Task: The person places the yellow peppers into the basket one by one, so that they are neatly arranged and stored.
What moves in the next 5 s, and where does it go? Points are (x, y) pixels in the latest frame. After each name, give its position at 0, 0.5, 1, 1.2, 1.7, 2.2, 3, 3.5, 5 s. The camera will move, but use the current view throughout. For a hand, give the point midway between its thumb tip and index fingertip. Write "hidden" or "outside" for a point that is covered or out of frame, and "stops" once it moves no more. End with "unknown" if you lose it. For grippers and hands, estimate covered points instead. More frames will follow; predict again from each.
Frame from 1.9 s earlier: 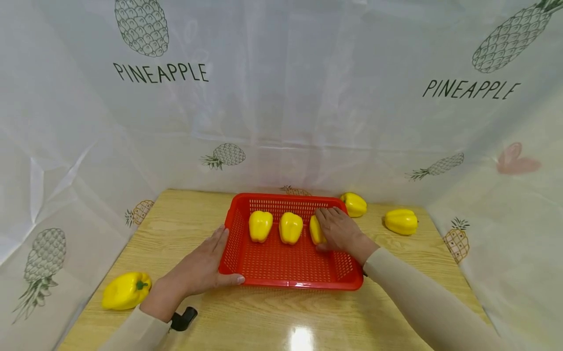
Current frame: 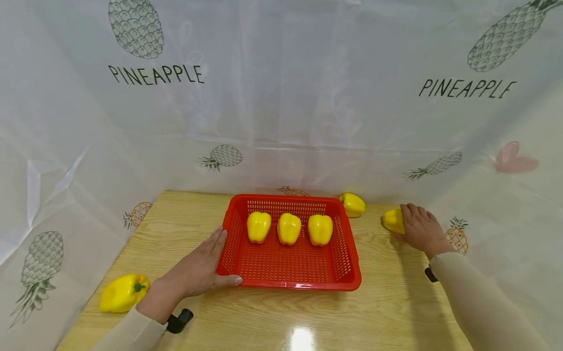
yellow bell pepper: (398, 221) (398, 219) (392, 226) (389, 232) (384, 254) (385, 251) (384, 250) (385, 251) (343, 213)
right hand: (404, 223) (395, 222) (392, 228) (389, 235) (384, 258) (383, 251) (385, 253) (390, 254) (348, 215)

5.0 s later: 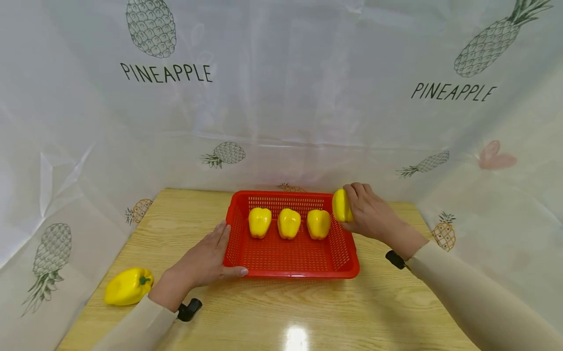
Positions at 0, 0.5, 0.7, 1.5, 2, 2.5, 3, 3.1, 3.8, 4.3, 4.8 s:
yellow bell pepper: (343, 206) (284, 216) (272, 226) (254, 244) (250, 250) (250, 252) (251, 252) stops
right hand: (347, 208) (285, 218) (272, 231) (253, 250) (249, 253) (250, 256) (251, 250) (252, 247) (303, 204) (351, 188) (352, 200)

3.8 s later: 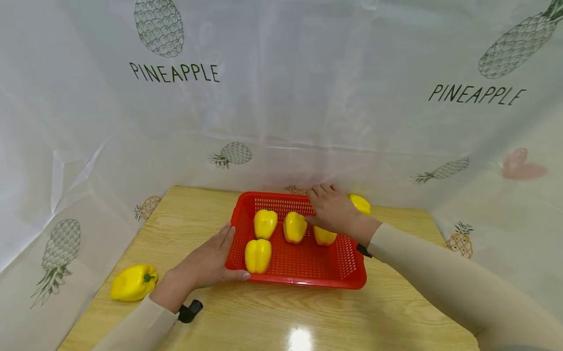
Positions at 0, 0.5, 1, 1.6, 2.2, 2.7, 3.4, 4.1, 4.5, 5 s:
yellow bell pepper: (360, 205) (360, 205) (357, 206) (354, 205) (359, 208) (370, 219) (386, 236) stops
right hand: (310, 209) (361, 193) (362, 206) (357, 209) (365, 210) (378, 219) (393, 241) stops

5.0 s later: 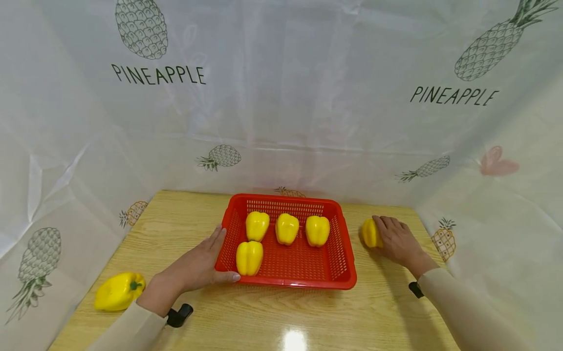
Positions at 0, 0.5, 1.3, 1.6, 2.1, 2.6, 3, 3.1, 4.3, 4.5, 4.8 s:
yellow bell pepper: (373, 232) (371, 228) (353, 217) (336, 217) (304, 229) (289, 243) (286, 252) (285, 253) (281, 258) stops
right hand: (378, 236) (377, 232) (357, 221) (340, 221) (307, 232) (290, 250) (287, 256) (287, 258) (283, 263) stops

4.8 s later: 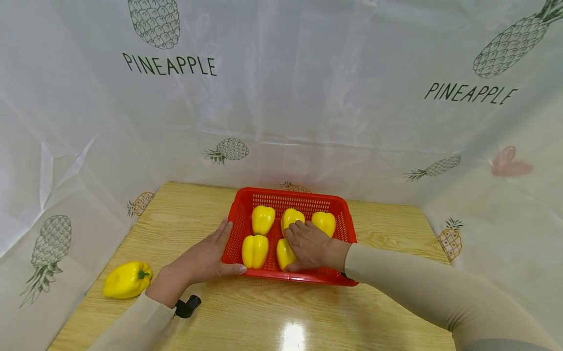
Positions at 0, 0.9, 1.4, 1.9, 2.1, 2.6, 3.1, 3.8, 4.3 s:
yellow bell pepper: (128, 280) (128, 280) (128, 280) (128, 280) (130, 280) (136, 280) (138, 275) (164, 246) (176, 246)
left hand: (238, 248) (238, 250) (238, 249) (216, 252) (182, 262) (142, 281) (138, 279) (163, 248) (172, 248)
right hand: (287, 255) (339, 242) (346, 260) stops

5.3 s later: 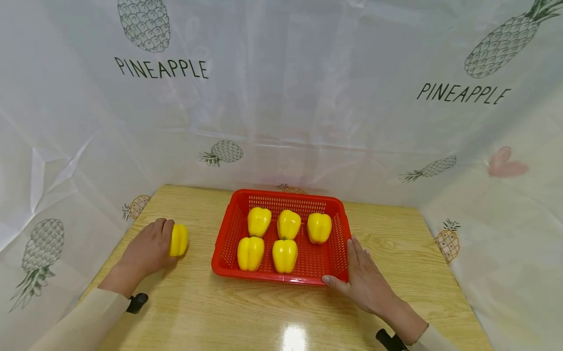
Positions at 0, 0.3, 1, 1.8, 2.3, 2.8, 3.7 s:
yellow bell pepper: (177, 240) (183, 226) (227, 207) (291, 222) (320, 243) (328, 253) (328, 259)
left hand: (169, 245) (178, 230) (224, 209) (289, 223) (318, 245) (328, 257) (332, 264)

